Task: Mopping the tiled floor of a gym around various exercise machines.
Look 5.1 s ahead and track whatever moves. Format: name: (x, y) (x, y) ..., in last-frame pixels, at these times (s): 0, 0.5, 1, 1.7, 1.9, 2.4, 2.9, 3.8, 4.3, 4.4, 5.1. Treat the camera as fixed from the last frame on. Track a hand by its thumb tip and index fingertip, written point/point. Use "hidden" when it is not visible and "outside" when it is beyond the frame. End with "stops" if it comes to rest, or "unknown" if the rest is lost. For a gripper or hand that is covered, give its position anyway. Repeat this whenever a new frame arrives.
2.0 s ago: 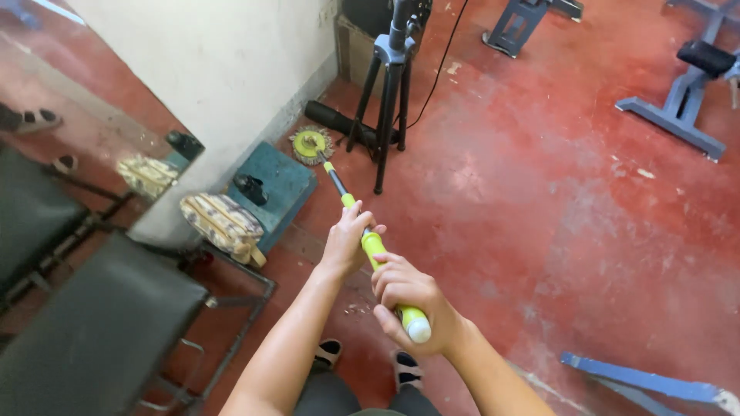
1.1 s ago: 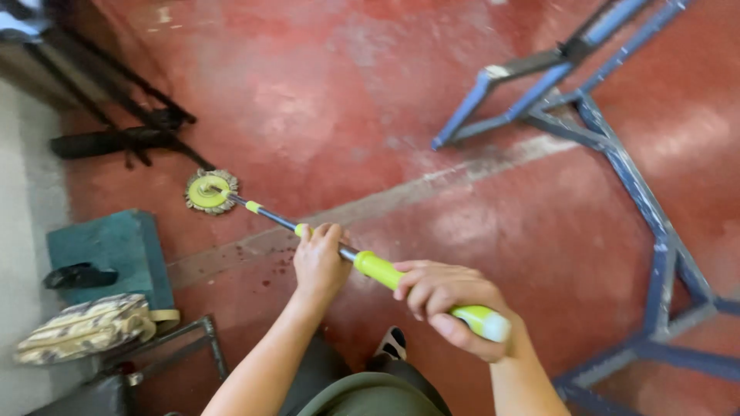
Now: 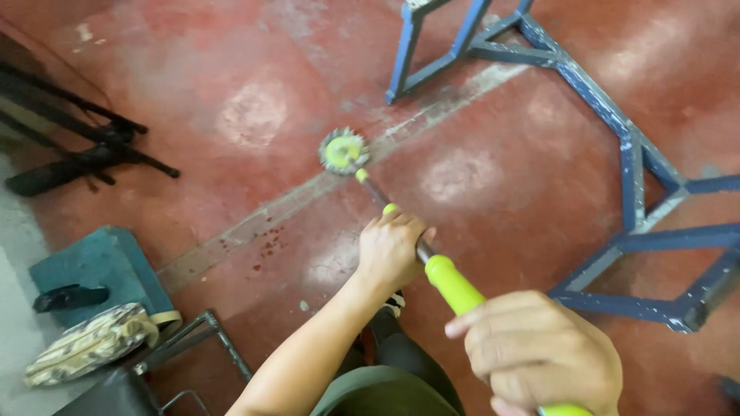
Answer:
lime-green spin mop: (391, 210) (228, 248) (437, 190) (600, 107) (649, 123) (642, 102) (617, 75) (600, 103) (587, 108) (588, 108) (603, 94)
left hand: (429, 232)/(420, 234) (277, 251)/(266, 252) (452, 210)/(446, 214) (565, 194)/(572, 149) (601, 209)/(621, 159) (605, 178)/(615, 166) (547, 177)/(585, 139) (560, 166)/(563, 162) (553, 173)/(555, 169) (557, 173)/(556, 169) (570, 162)/(575, 155)
right hand: (483, 390)/(504, 397) (299, 350)/(307, 350) (619, 306)/(643, 282) (579, 192)/(591, 185) (625, 222)/(644, 221) (615, 174)/(638, 170) (568, 156)/(579, 153) (551, 143)/(559, 143) (542, 156)/(548, 156) (542, 156)/(548, 156) (569, 139)/(575, 140)

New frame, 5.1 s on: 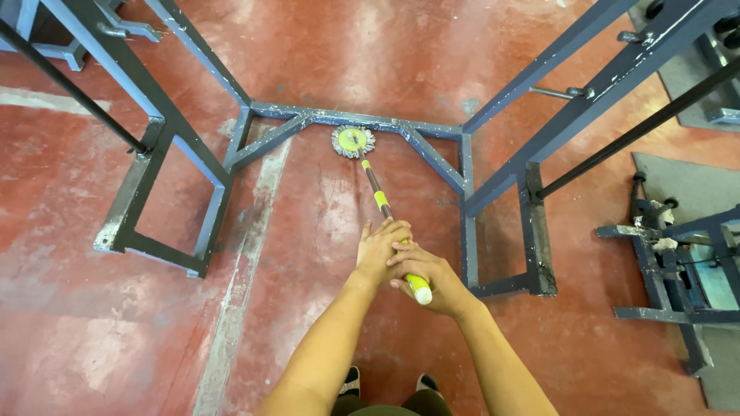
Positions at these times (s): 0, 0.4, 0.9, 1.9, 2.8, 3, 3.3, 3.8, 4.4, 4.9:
lime-green spin mop: (382, 200) (371, 194) (353, 178) (323, 274) (333, 255) (349, 231) (341, 219) (356, 308) (300, 271) (194, 351)
left hand: (408, 251)/(407, 242) (385, 241)/(385, 237) (380, 228)/(382, 220) (375, 347)/(358, 352) (384, 311)/(374, 320) (398, 273)/(382, 283) (376, 272)/(363, 271) (410, 379)/(393, 380) (344, 314)/(342, 313) (260, 375)/(250, 363)
right hand: (391, 284)/(395, 280) (365, 295)/(372, 281) (372, 267)/(383, 261) outside outside (340, 354)/(358, 347) (333, 333)/(343, 325) outside (308, 405)/(308, 391) outside

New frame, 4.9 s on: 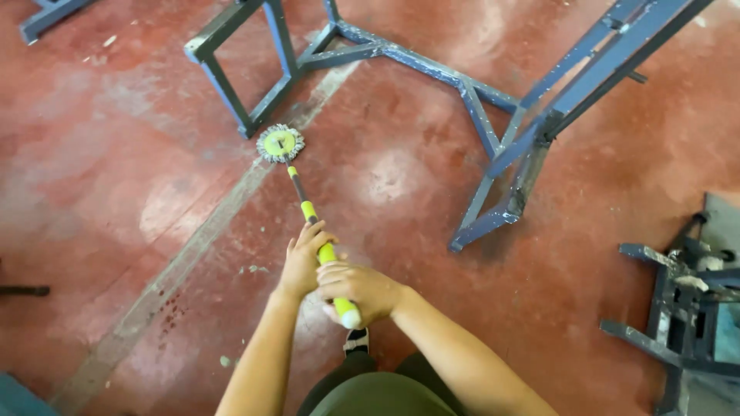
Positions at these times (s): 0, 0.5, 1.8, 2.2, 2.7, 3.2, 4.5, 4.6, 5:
lime-green spin mop: (309, 210) (428, 238) (177, 366) outside (200, 316) (343, 219) (179, 317) (209, 292) (289, 225)
left hand: (339, 260)/(334, 247) (465, 286)/(463, 280) (292, 362)/(272, 359) (203, 397)/(181, 387) (301, 292)/(275, 287) (402, 220)/(391, 226) (259, 279)/(249, 282) (285, 255)/(278, 260) (352, 220)/(350, 219)
right hand: (324, 308)/(326, 303) (477, 357)/(484, 358) outside outside (321, 336)/(311, 340) (426, 307)/(414, 304) (287, 302)/(274, 298) (329, 259)/(322, 259) (439, 234)/(427, 214)

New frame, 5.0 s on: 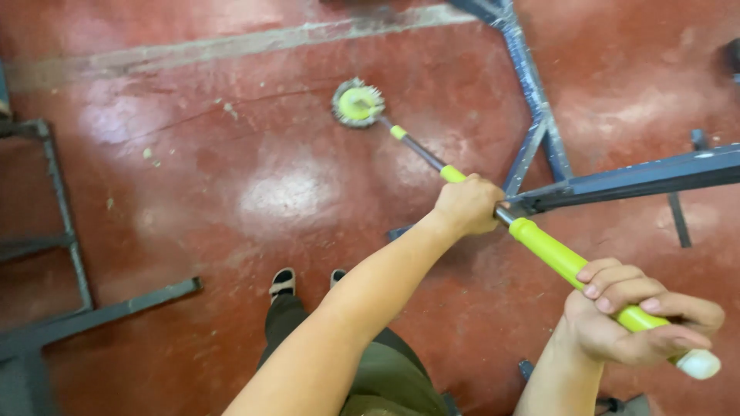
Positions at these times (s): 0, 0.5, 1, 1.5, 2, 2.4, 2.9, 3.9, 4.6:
lime-green spin mop: (453, 176) (272, 202) outside outside outside outside outside (310, 367) (418, 363)
left hand: (495, 212)/(492, 210) (343, 212)/(336, 203) (140, 222)/(136, 240) (65, 310)/(55, 311) (48, 282)/(45, 284) (24, 251)/(21, 256) (22, 244)/(17, 243) (370, 348)/(375, 351) (400, 334)/(415, 313)
right hand: (695, 349)/(665, 305) (455, 270)/(455, 254) (196, 407)/(238, 361) outside outside outside outside outside outside

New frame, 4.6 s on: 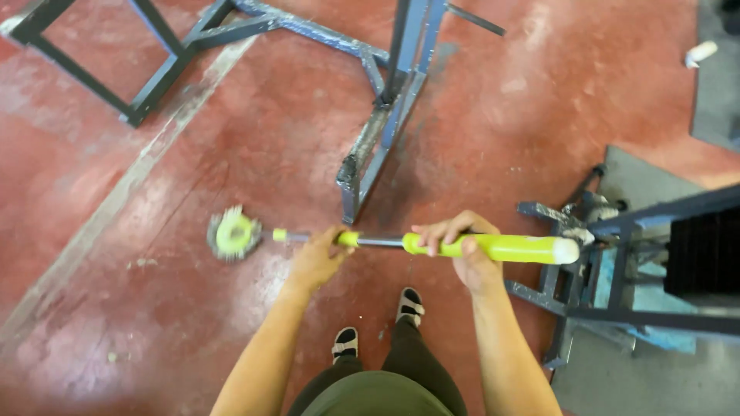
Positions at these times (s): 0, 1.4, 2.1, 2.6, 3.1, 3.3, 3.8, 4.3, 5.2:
lime-green spin mop: (347, 239) (598, 212) (529, 117) (667, 84) (658, 56) (639, 44) (605, 11) outside outside
left hand: (351, 252)/(348, 233) (556, 227)/(562, 220) (519, 172)/(522, 165) (665, 139)/(660, 128) (665, 96)/(649, 95) (647, 86)/(634, 86) (617, 53)/(606, 52) outside outside
right hand: (471, 241)/(446, 245) outside (549, 191)/(561, 174) outside outside (738, 82)/outside (700, 40)/(706, 33) outside outside

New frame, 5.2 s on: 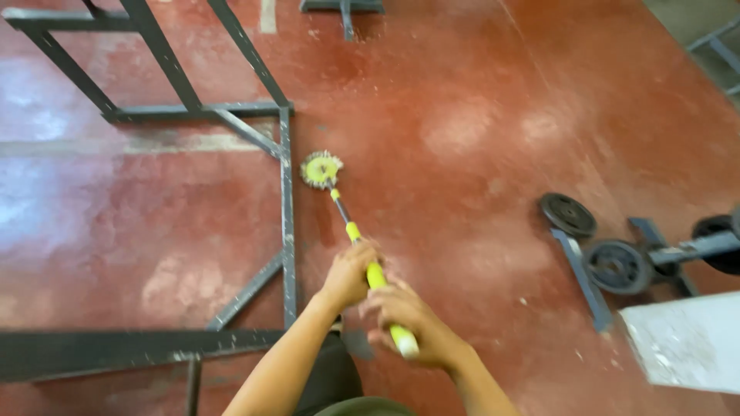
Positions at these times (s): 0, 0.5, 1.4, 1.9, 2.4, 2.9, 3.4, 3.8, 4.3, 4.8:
lime-green spin mop: (354, 232) (353, 174) (352, 44) outside outside outside outside outside outside outside
left hand: (375, 276)/(380, 264) (373, 240)/(381, 218) (355, 125)/(348, 106) (371, 72)/(366, 43) (318, 40)/(316, 18) (334, 1)/outside outside outside outside outside
right hand: (370, 339)/(387, 332) (358, 248)/(367, 245) (354, 99)/(359, 93) (367, 45)/(373, 39) (337, 37)/(341, 33) outside outside outside outside outside

